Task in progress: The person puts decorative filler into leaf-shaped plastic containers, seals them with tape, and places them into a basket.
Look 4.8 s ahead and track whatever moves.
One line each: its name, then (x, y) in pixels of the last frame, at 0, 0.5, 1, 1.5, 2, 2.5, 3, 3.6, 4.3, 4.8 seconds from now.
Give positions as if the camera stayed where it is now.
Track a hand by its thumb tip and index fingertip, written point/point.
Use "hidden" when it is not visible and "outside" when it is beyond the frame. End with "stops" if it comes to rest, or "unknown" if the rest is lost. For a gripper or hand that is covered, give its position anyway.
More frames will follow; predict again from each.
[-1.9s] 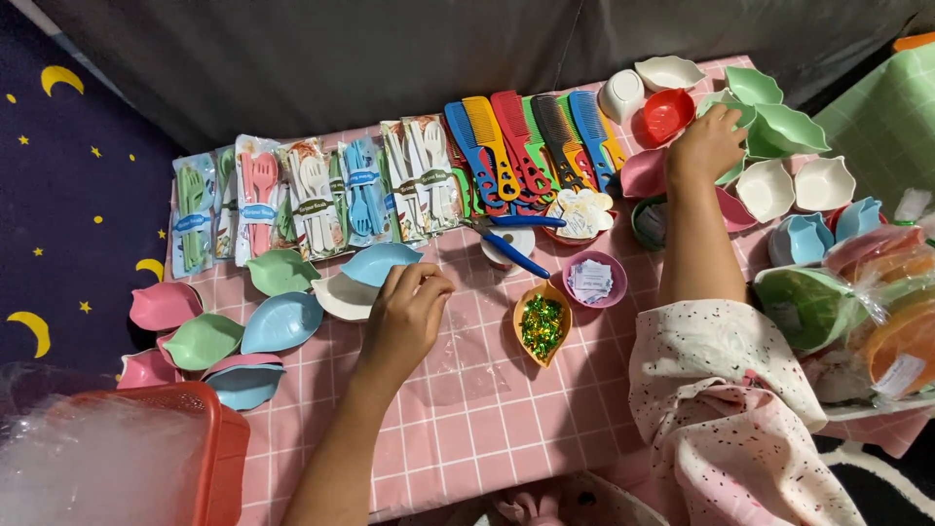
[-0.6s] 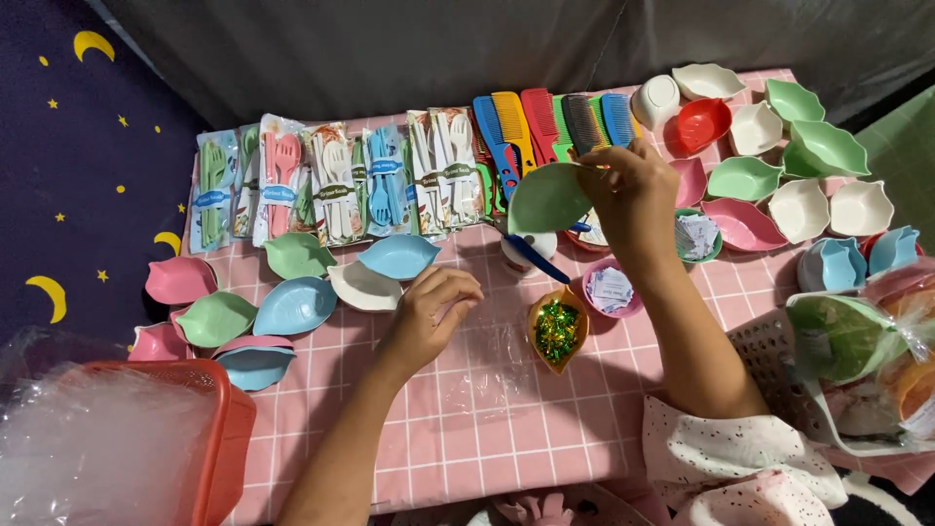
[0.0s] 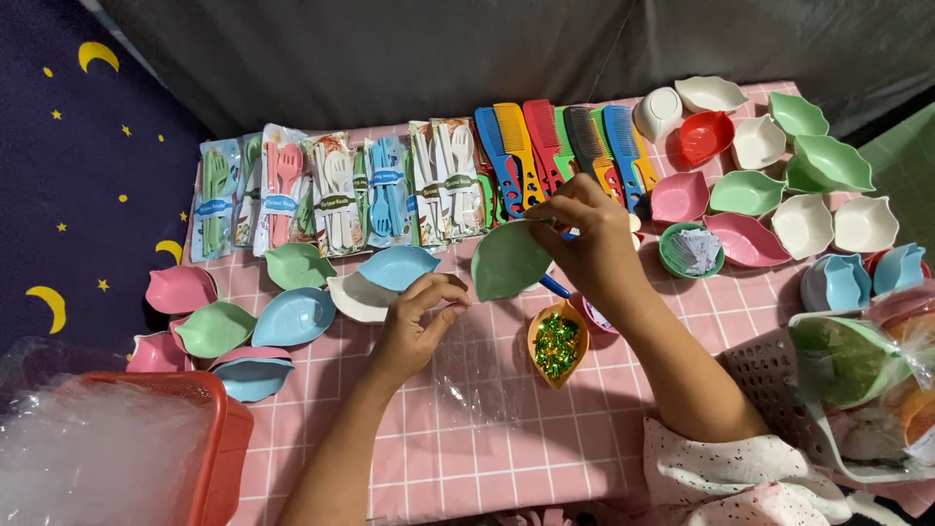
green leaf-shaped plastic dish: (510, 259) (477, 346) (495, 320) (476, 313) (473, 308) (473, 312) (471, 312) (487, 321) (486, 319) (470, 302)
small clear plastic bag: (473, 368) (465, 364) (482, 325) (471, 315) (467, 312) (468, 313) (465, 314) (480, 321) (478, 321) (464, 305)
small white paper label: hidden hidden hidden hidden hidden hidden hidden (546, 240) (503, 279) (469, 304)
left hand: (462, 305)/(470, 306) (468, 309)/(469, 307) (458, 317)/(477, 304) (449, 292)/(479, 284) (445, 286)/(472, 275) (450, 286)/(476, 276) (446, 288)/(471, 278) (455, 304)/(473, 285) (457, 300)/(467, 283) (442, 280)/(460, 266)
right hand: (530, 225)/(524, 215) (491, 306)/(494, 299) (512, 283)/(509, 278) (644, 182)/(649, 183) (630, 277)/(627, 271) (611, 307)/(626, 292) (602, 307)/(607, 289) (568, 244)/(553, 222) (512, 255)/(500, 258) (479, 242)/(484, 220)

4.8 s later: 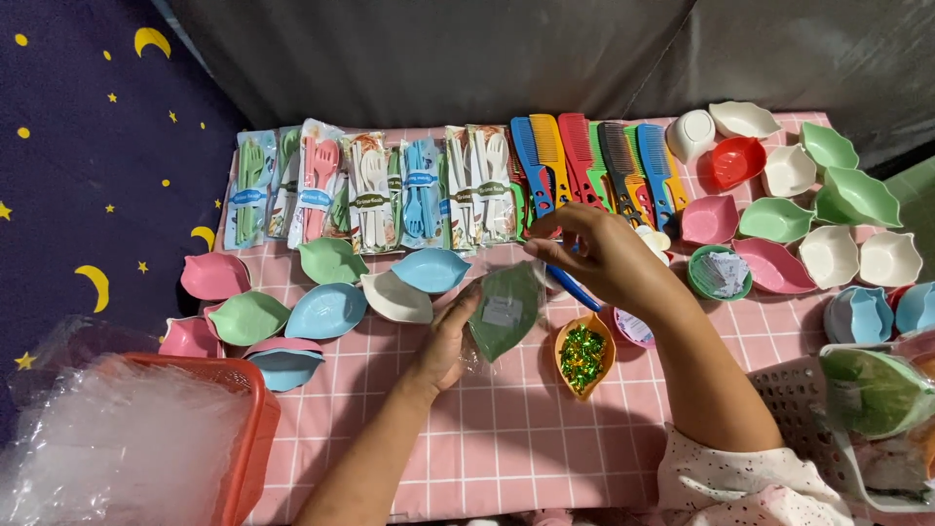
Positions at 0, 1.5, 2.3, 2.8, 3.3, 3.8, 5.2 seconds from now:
green leaf-shaped plastic dish: (504, 310) (556, 254) (534, 299) (544, 305) (544, 304) (546, 307) (563, 294)
small clear plastic bag: (501, 313) (553, 257) (538, 288) (547, 292) (544, 294) (546, 296) (562, 288)
small white paper label: (503, 311) (546, 266) (514, 305) (523, 308) (525, 307) (530, 312) (544, 311)
left hand: (479, 287)/(495, 273) (517, 203)/(548, 194) (548, 240)/(566, 244) (553, 258)/(577, 251) (565, 257)/(572, 243) (555, 249)/(562, 248) (547, 238)/(545, 241)
right hand: (528, 254)/(530, 231) (593, 194)/(580, 195) (586, 240)/(587, 192) (587, 242)/(571, 238) (576, 246)/(557, 249) (575, 259)/(566, 256) (567, 252)/(557, 247)

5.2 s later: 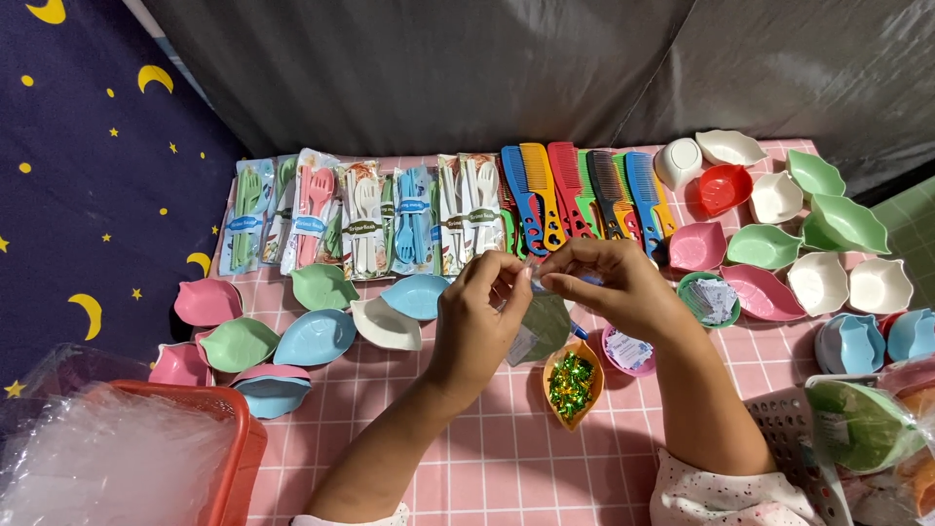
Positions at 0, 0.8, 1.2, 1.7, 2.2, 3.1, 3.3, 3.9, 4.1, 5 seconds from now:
green leaf-shaped plastic dish: (541, 326) (549, 324) (543, 325) (544, 334) (529, 306) (540, 313) (539, 311) (524, 307) (527, 312) (539, 324)
small clear plastic bag: (539, 320) (549, 320) (543, 321) (544, 328) (529, 304) (538, 310) (538, 308) (524, 304) (527, 311) (539, 321)
small white paper label: (522, 343) (539, 337) (533, 340) (536, 351) (517, 320) (532, 329) (533, 328) (515, 324) (516, 327) (527, 338)
left hand: (524, 271)/(522, 274) (528, 285)/(529, 274) (528, 288)/(528, 276) (531, 283)/(529, 278) (514, 271)/(515, 269) (516, 274)/(518, 266) (519, 274)/(521, 266) (505, 263)/(504, 267) (514, 266)/(511, 271) (529, 282)/(526, 272)
right hand: (545, 285)/(535, 279) (543, 273)/(532, 267) (538, 273)/(527, 267) (533, 273)/(524, 259) (529, 280)/(522, 263) (532, 268)/(514, 256) (530, 269)/(514, 256) (529, 275)/(522, 263) (528, 281)/(519, 267) (532, 283)/(518, 270)

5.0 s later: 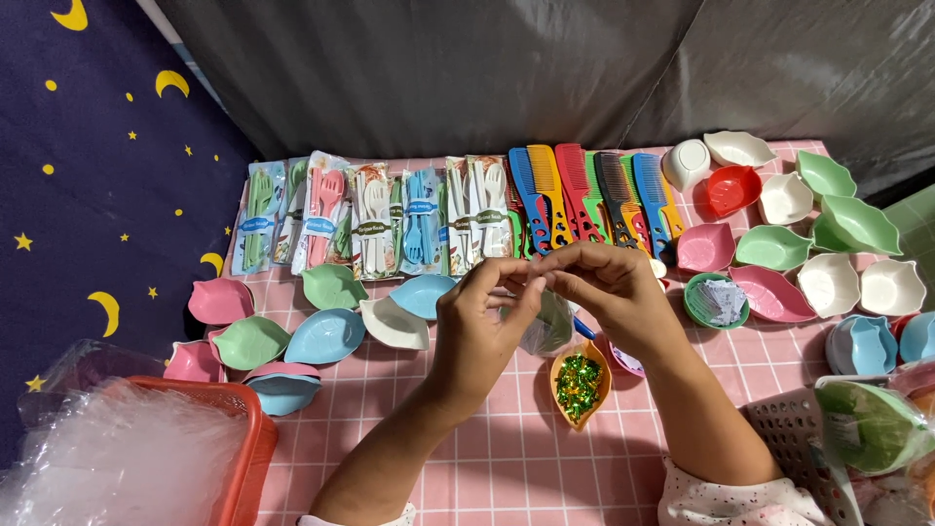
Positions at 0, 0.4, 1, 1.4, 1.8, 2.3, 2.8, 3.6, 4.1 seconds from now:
green leaf-shaped plastic dish: (546, 321) (543, 313) (533, 314) (535, 316) (540, 312) (529, 340) (517, 343) (508, 300) (516, 330)
small clear plastic bag: (546, 319) (543, 313) (534, 311) (536, 313) (540, 309) (531, 334) (517, 337) (508, 296) (515, 322)
small white paper label: (535, 335) hidden hidden hidden hidden (516, 358) (498, 364) (503, 323) (518, 354)
left hand: (537, 280)/(534, 270) (529, 276)/(528, 275) (532, 271)/(531, 273) (540, 276)/(543, 272) (537, 283)/(542, 278) (532, 273)/(559, 275) (535, 277)/(556, 284) (507, 241)/(525, 239) (504, 274)/(514, 277)
right hand: (540, 281)/(526, 268) (537, 289)/(531, 272) (544, 282)/(532, 268) (547, 277)/(539, 265) (549, 282)/(543, 275) (547, 284)/(538, 275) (543, 279)/(534, 270) (526, 290)/(531, 230) (520, 326)/(511, 285)

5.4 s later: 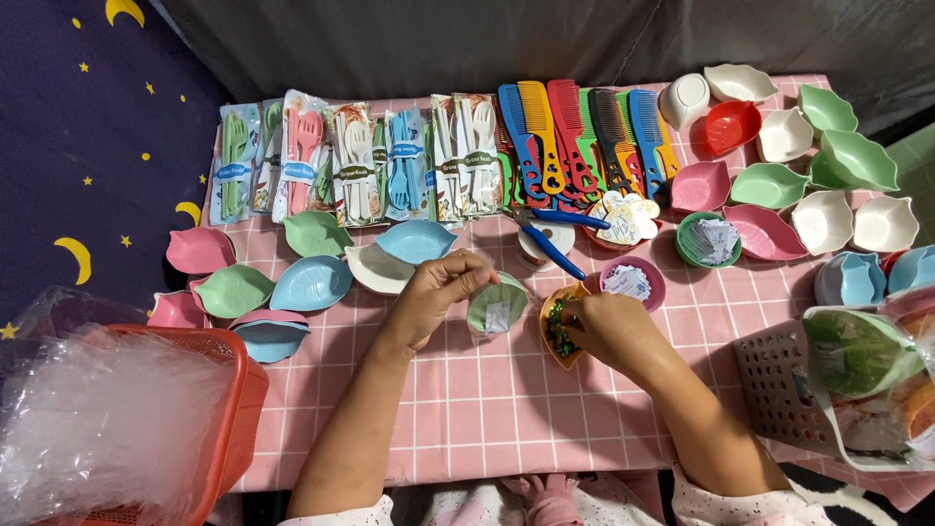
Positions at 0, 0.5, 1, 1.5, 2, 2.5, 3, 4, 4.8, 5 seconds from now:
green leaf-shaped plastic dish: (497, 304) (499, 304) (499, 306) (506, 314) hidden hidden hidden (519, 246) stops
small clear plastic bag: (497, 304) (497, 304) (498, 306) (505, 317) (563, 307) (561, 307) (556, 241) (519, 243) stops
small white paper label: (497, 316) (499, 319) (499, 322) hidden hidden hidden hidden (517, 263) (517, 271) (517, 273)
shiny gold twist tie: hidden (573, 306) (573, 302) (572, 299) (572, 306) (573, 305) (561, 234) (533, 210) stops
left hand: (493, 270)/(500, 279) (495, 269)/(502, 279) (496, 270)/(503, 281) (517, 304)/(523, 306) (557, 312)/(561, 314) (553, 309)/(555, 315) (543, 247)/(548, 249) (531, 191)/(539, 195) (531, 212)/(536, 198) (532, 211)/(536, 197)
right hand: (570, 333)/(575, 328) (578, 318)/(583, 310) (588, 309)/(580, 301) (571, 316)/(578, 307) (573, 315)/(573, 305) (575, 311)/(578, 304) (569, 239)/(563, 228) (549, 207)/(546, 209) (544, 219)/(535, 211) (545, 212)/(539, 203)

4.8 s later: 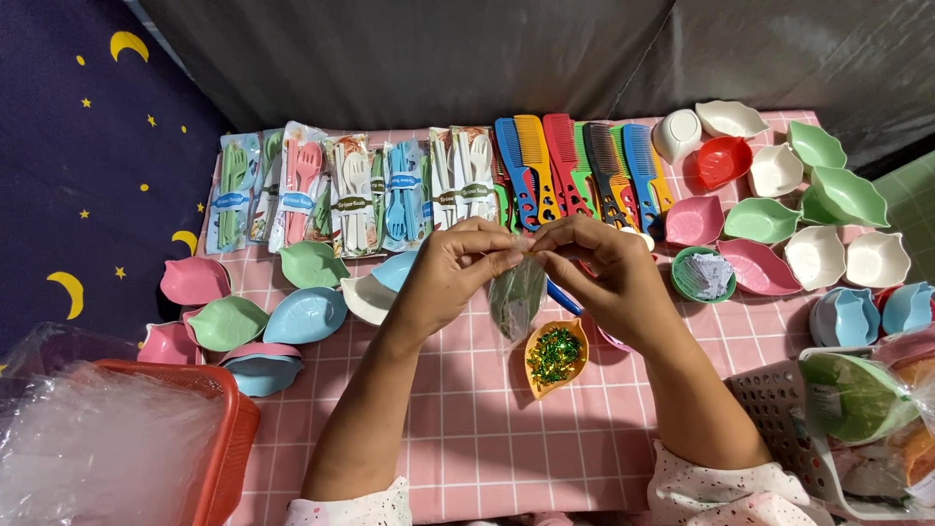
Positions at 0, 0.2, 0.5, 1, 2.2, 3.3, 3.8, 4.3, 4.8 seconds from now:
green leaf-shaped plastic dish: (516, 297) (514, 296) (518, 292) (509, 295) (518, 281) (528, 304) (517, 269) (531, 262) (519, 263)
small clear plastic bag: (516, 294) (514, 293) (518, 287) (512, 289) (526, 272) (528, 296) (519, 267) (528, 259) (517, 260)
left hand: (526, 255)/(531, 240) (527, 255)/(531, 240) (527, 255)/(530, 238) (521, 258)/(516, 235) (526, 255)/(516, 245) (540, 259)/(542, 255) (546, 263)/(537, 251) (517, 237)/(516, 224) (512, 227)/(512, 211)
right hand: (539, 262)/(530, 254) (539, 256)/(534, 246) (539, 249)/(537, 241) (522, 260)/(520, 251) (538, 247)/(539, 242) (555, 254)/(524, 221) (548, 249)/(537, 242) (519, 271)/(543, 229) (493, 269)/(528, 229)

